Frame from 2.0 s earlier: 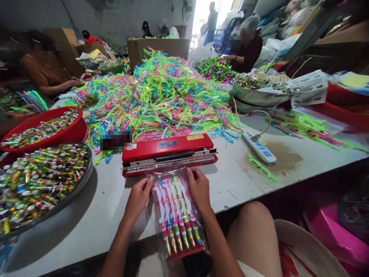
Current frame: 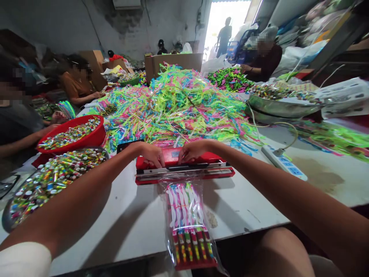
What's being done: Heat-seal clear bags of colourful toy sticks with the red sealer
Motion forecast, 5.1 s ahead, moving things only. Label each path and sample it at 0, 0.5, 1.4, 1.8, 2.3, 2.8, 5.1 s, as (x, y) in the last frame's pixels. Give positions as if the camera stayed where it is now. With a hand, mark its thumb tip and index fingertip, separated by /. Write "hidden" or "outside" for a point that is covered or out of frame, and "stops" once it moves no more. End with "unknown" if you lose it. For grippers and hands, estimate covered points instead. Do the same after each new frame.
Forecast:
left hand: (159, 172)/(163, 172) (160, 167)/(158, 169) (165, 167)/(157, 166) (162, 163)/(158, 165) (166, 164)/(162, 165) (171, 164)/(159, 166) outside
right hand: (185, 165)/(180, 165) (176, 162)/(172, 164) (187, 163)/(186, 165) (197, 167)/(193, 166) (195, 160)/(197, 162) (195, 163)/(200, 161) (347, 262)/(341, 260)

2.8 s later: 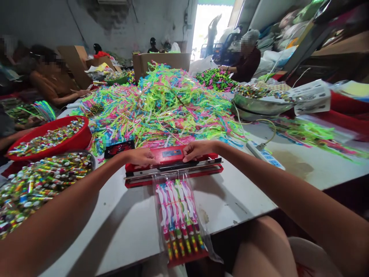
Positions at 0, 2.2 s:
left hand: (161, 165)/(149, 168) outside
right hand: (185, 163)/(190, 161) (319, 242)/(315, 241)

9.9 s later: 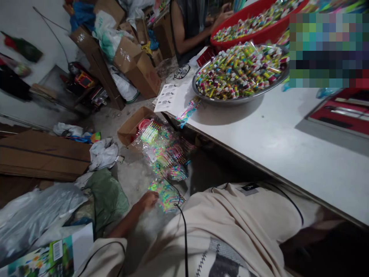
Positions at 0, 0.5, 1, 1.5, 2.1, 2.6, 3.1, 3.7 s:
clear bag of multicoloured toy sticks: (171, 197) (192, 190) (238, 175) outside outside outside outside outside
clear bag of mostly blue and green toy sticks: (165, 193) (183, 181) (215, 161) (288, 114) (271, 110) (255, 105) stops

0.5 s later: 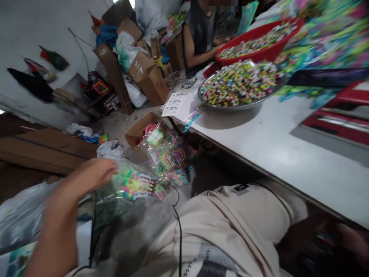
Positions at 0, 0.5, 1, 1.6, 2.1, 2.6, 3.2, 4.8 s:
clear bag of multicoloured toy sticks: (191, 188) (232, 169) (356, 114) outside outside outside outside outside
clear bag of mostly blue and green toy sticks: (184, 182) (215, 161) (277, 119) (263, 115) (251, 112) stops

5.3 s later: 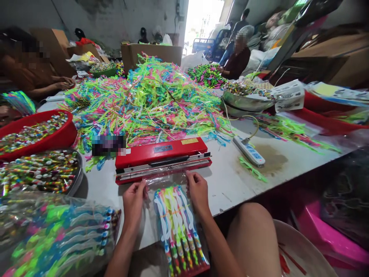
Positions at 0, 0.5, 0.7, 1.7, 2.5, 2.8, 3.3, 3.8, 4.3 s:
clear bag of multicoloured toy sticks: (178, 226) (179, 227) (179, 228) (177, 223) (175, 214) (175, 213) (174, 213) (175, 214) (172, 212)
left hand: (146, 180)/(145, 186) (145, 176)/(145, 185) (144, 175)/(145, 183) (150, 180)/(151, 186) (149, 175)/(151, 180) (148, 177)/(151, 181) (146, 177)/(151, 182) (146, 178)/(151, 181) (143, 175)/(148, 179)
right hand: (187, 170)/(188, 181) (187, 168)/(187, 178) (187, 168)/(188, 178) (188, 171)/(188, 179) (186, 169)/(185, 175) (183, 148)/(188, 155) (170, 153)/(184, 158) unknown

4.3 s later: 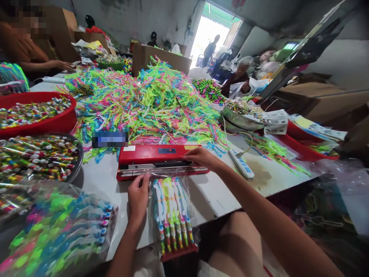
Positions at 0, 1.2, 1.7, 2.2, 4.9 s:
red heat sealer: (163, 161) (170, 159) (171, 161) stops
clear bag of multicoloured toy sticks: (173, 213) (186, 211) stops
left hand: (149, 173)/(151, 178) (177, 155)/(174, 160) (180, 155)/(174, 160) (159, 164)/(153, 164) (165, 164)/(152, 164)
right hand: (181, 158)/(184, 162) (180, 157)/(181, 158) (178, 159)/(177, 153) (176, 157)/(178, 159) (279, 237)/(277, 244)

